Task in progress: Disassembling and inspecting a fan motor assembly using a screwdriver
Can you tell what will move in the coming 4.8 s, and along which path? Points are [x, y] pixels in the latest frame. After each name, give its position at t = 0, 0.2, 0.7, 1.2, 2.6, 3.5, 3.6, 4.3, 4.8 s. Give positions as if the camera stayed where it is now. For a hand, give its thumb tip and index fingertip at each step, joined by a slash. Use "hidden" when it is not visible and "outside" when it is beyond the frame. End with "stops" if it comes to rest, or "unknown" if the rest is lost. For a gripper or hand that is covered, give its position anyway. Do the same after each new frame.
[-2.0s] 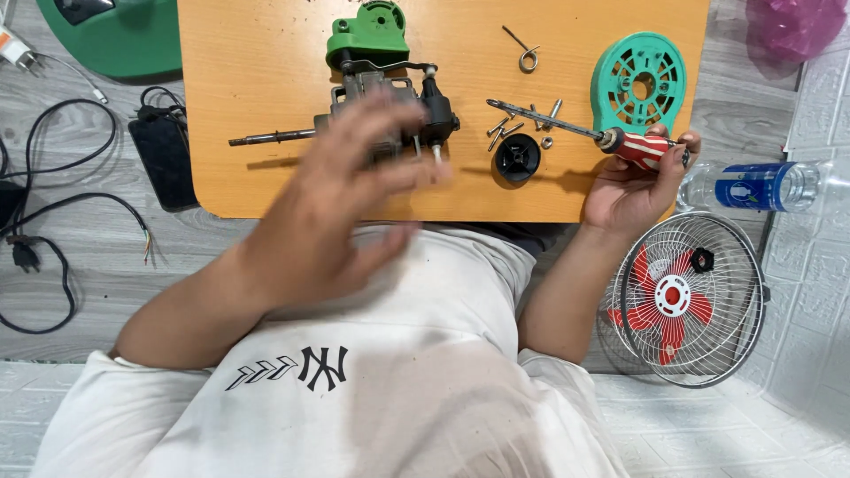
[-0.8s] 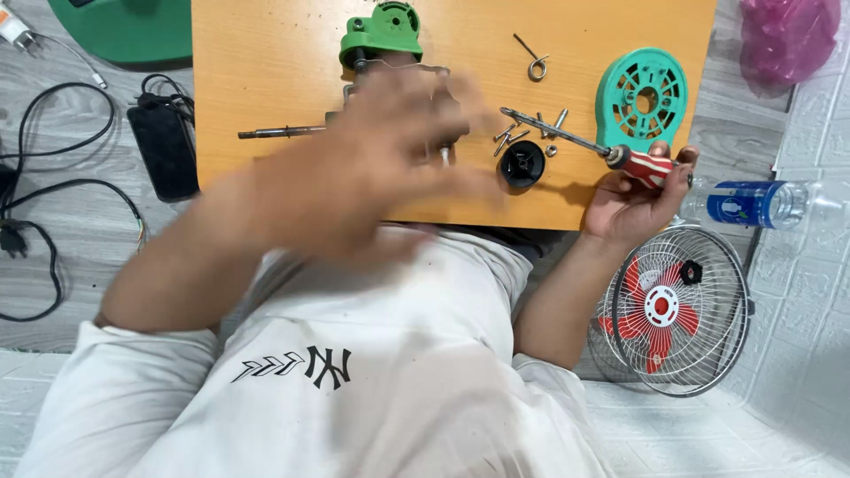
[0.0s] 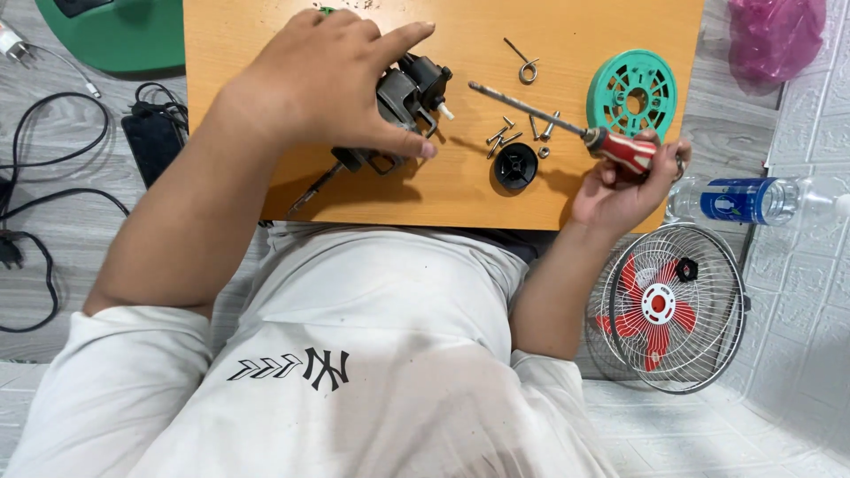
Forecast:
screwdriver with American flag handle: [591, 137] [597, 108] [584, 104] [577, 96] [558, 114] [562, 132] [561, 134] [560, 146] [562, 141]
fan motor assembly with green bracket: [388, 113] [386, 109] [383, 121] [382, 129] [372, 128] stops
black plastic gearbox cover: [434, 90] [422, 64] [409, 63] [418, 76] [409, 77] [412, 88] stops
white plastic gear shaft: [445, 110] [437, 82] [429, 75] [438, 89] [427, 89] [428, 103] stops
left hand: [428, 160]/[421, 21] [430, 133]/[391, 34] [427, 135]/[394, 44] [422, 148]/[425, 49] [404, 146]/[417, 50] [402, 153]/[423, 65] [399, 155]/[422, 69] [404, 160]/[420, 55] [401, 163]/[407, 66]
right hand: [671, 152]/[687, 143] [699, 122]/[706, 111] [673, 107]/[689, 101] [666, 99]/[685, 92] [623, 164]/[653, 135] [611, 173]/[675, 176] [678, 188]/[687, 156] [626, 188]/[684, 171] [657, 182]/[661, 183]

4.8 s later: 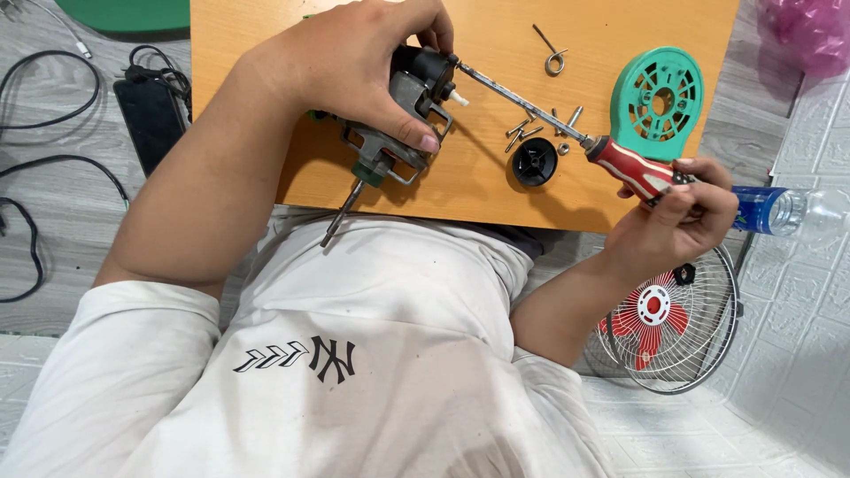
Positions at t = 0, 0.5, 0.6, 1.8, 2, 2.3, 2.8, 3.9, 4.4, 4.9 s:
screwdriver with American flag handle: [588, 143] [592, 146] [592, 147] [577, 142] [578, 143] [607, 142] [677, 130] [697, 139] [594, 156] [594, 164]
white plastic gear shaft: [458, 98] [462, 97] [461, 97] [457, 89] [458, 91] [451, 85] hidden hidden [464, 96] [473, 78]
small metal screw: [454, 61] [462, 62] [460, 63] [457, 57] [457, 58] hidden hidden hidden [571, 107] [571, 107]
left hand: [422, 155]/[436, 52] [427, 150]/[435, 55] [425, 149]/[433, 55] [449, 100]/[451, 46] [447, 79]/[447, 47] [430, 57]/[440, 50] [454, 47]/[454, 37] [505, 98]/[540, 79] [410, 171]/[463, 53] [404, 159]/[469, 43]
right hand: [686, 195]/[686, 195] [641, 202]/[731, 200] [658, 205]/[726, 178] [616, 202]/[660, 213] [612, 198]/[656, 216] [647, 199]/[689, 210] [686, 192]/[716, 195] [711, 196]/[728, 186] [682, 178]/[692, 181] [685, 186]/[691, 186]

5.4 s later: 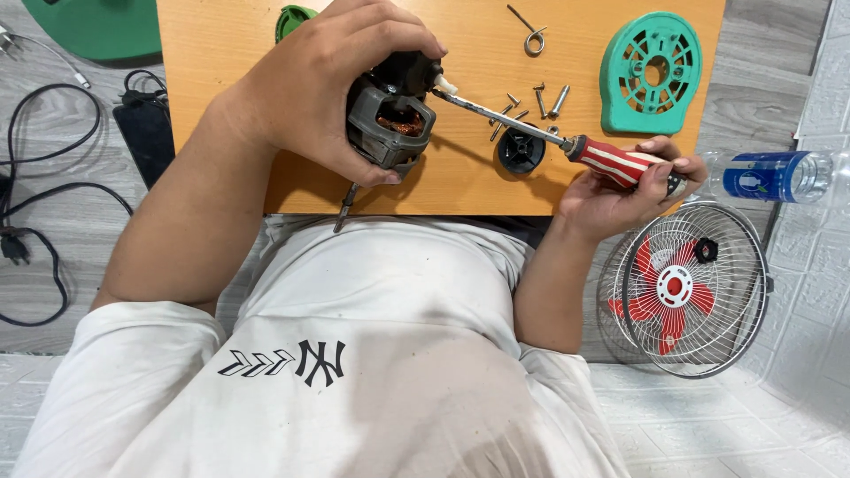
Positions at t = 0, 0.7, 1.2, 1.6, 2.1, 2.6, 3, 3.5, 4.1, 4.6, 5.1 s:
screwdriver with American flag handle: [568, 146] [551, 171] [550, 167] [543, 168] [540, 166] [533, 179] [526, 170] [520, 174] [517, 184] [523, 178] [524, 180]
fan motor assembly with green bracket: [388, 117] [385, 116] [387, 113] [385, 108] [384, 107] [375, 111] [358, 109] [361, 111] stops
black plastic gearbox cover: [425, 74] [422, 75] [424, 71] [423, 72] [423, 77] [419, 82] [404, 74] [403, 77] [403, 85] stops
white plastic gear shaft: [445, 86] [441, 86] [442, 82] [441, 84] [440, 90] [436, 97] [421, 90] [421, 91] stops
left hand: [389, 171]/[434, 52] [390, 166]/[434, 53] [388, 166]/[434, 48] [382, 158]/[435, 46] [381, 160]/[439, 47] [369, 163]/[438, 48] [352, 162]/[417, 43] [355, 157]/[416, 48] [350, 168]/[417, 58] stops
right hand: [666, 165]/[680, 162] [603, 240]/[646, 231] [609, 227]/[649, 223] [587, 227]/[614, 237] [593, 208]/[629, 214] [578, 231]/[615, 235] [634, 232]/[622, 189] [558, 225]/[594, 229] [556, 250]/[578, 258] [564, 232]/[618, 216] [563, 235]/[632, 222]

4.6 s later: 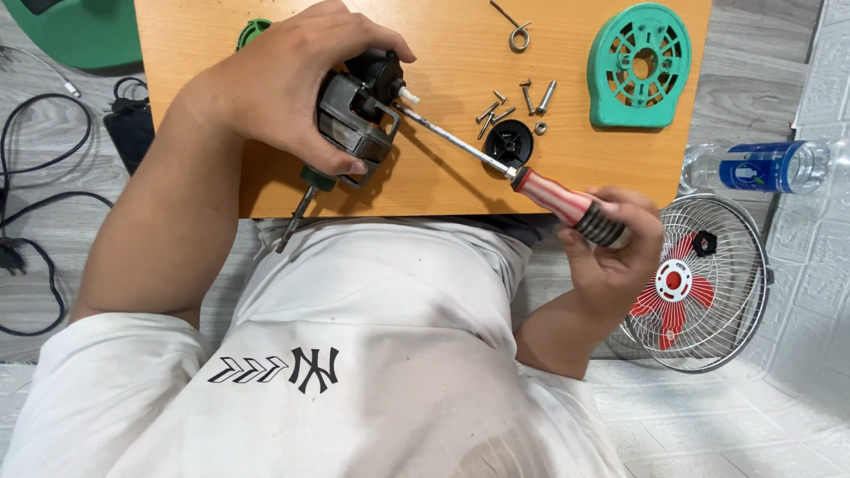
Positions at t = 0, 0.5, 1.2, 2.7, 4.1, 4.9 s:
right hand: [557, 228]/[611, 210] [556, 231]/[624, 215] [584, 223]/[647, 211] [571, 225]/[630, 208] [600, 197]/[620, 177] [599, 197]/[624, 176]

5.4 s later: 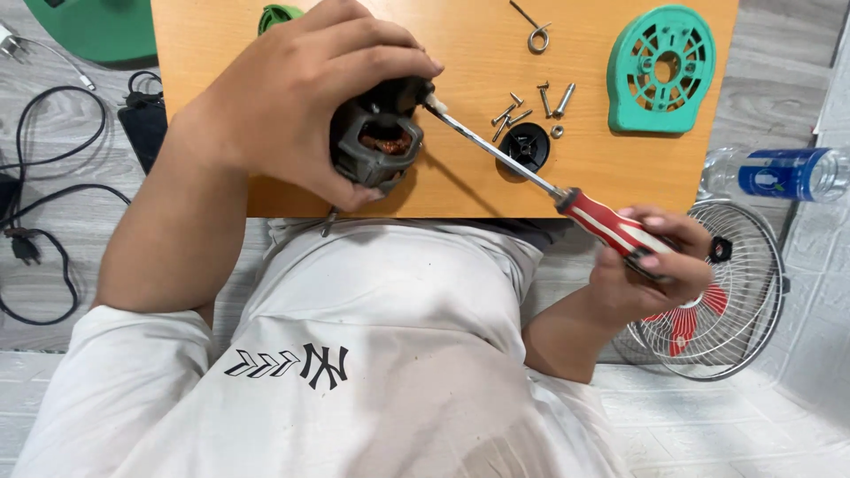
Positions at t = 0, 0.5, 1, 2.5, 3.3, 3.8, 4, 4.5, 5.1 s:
screwdriver with American flag handle: [560, 197] [573, 201] [574, 178] [422, 161] stops
fan motor assembly with green bracket: [375, 135] [378, 141] [370, 128] [359, 119] stops
black plastic gearbox cover: [416, 94] [420, 99] [407, 85] [399, 73] [409, 81] [410, 82] [411, 85] [425, 94] [482, 91]
white plastic gear shaft: [436, 104] [441, 109] [427, 93] [418, 81] [429, 90] [428, 91] [429, 94] [414, 85] [444, 105]
small metal screw: hidden hidden hidden [409, 92] [523, 91] hidden hidden hidden hidden
left hand: [369, 183]/[432, 64] [379, 189]/[432, 69] [365, 174]/[417, 53] [367, 166]/[407, 35] [364, 170]/[409, 43] [362, 171]/[411, 43] [361, 173]/[410, 47] stops
right hand: [605, 248]/[656, 262] [642, 256]/[683, 271] [643, 217]/[670, 236] [413, 95]/[420, 88] [526, 94]/[533, 79] [504, 95]/[516, 60] [418, 126]/[433, 43] [427, 106]/[427, 79] [482, 107]/[496, 78]

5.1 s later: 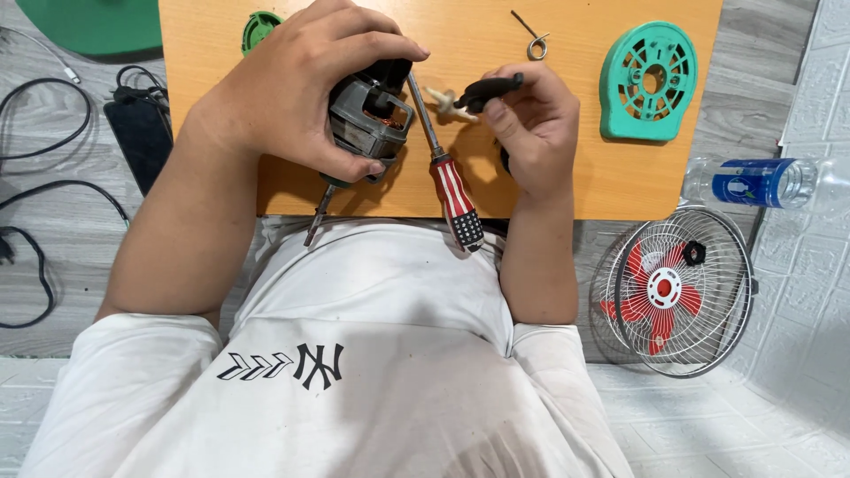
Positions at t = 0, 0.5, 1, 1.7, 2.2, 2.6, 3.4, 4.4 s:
screwdriver with American flag handle: [437, 151] [437, 151] [437, 151] [437, 151] [449, 153] [451, 152] [557, 158] [535, 150]
fan motor assembly with green bracket: [365, 119] [364, 119] [361, 115] [335, 141] [331, 131] [333, 126] [352, 98] [351, 91]
black plastic gearbox cover: [487, 92] [620, 120] [580, 166] [590, 164] [590, 164] [590, 164] [590, 164] hidden
white plastic gear shaft: [448, 105] [495, 81] stops
left hand: [367, 166]/[416, 48] [365, 169]/[414, 49] [362, 168]/[414, 38] [286, 180]/[415, 130] [315, 197]/[385, 101] [310, 165]/[357, 151] [381, 124]/[382, 78] [397, 128]/[380, 65]
right hand: [485, 108]/[499, 80] [608, 125]/[638, 126] [553, 176]/[577, 169] [536, 196]/[544, 203] [421, 245]/[455, 201] [446, 225]/[457, 193] [622, 211]/[647, 202] [626, 171]/[641, 158]

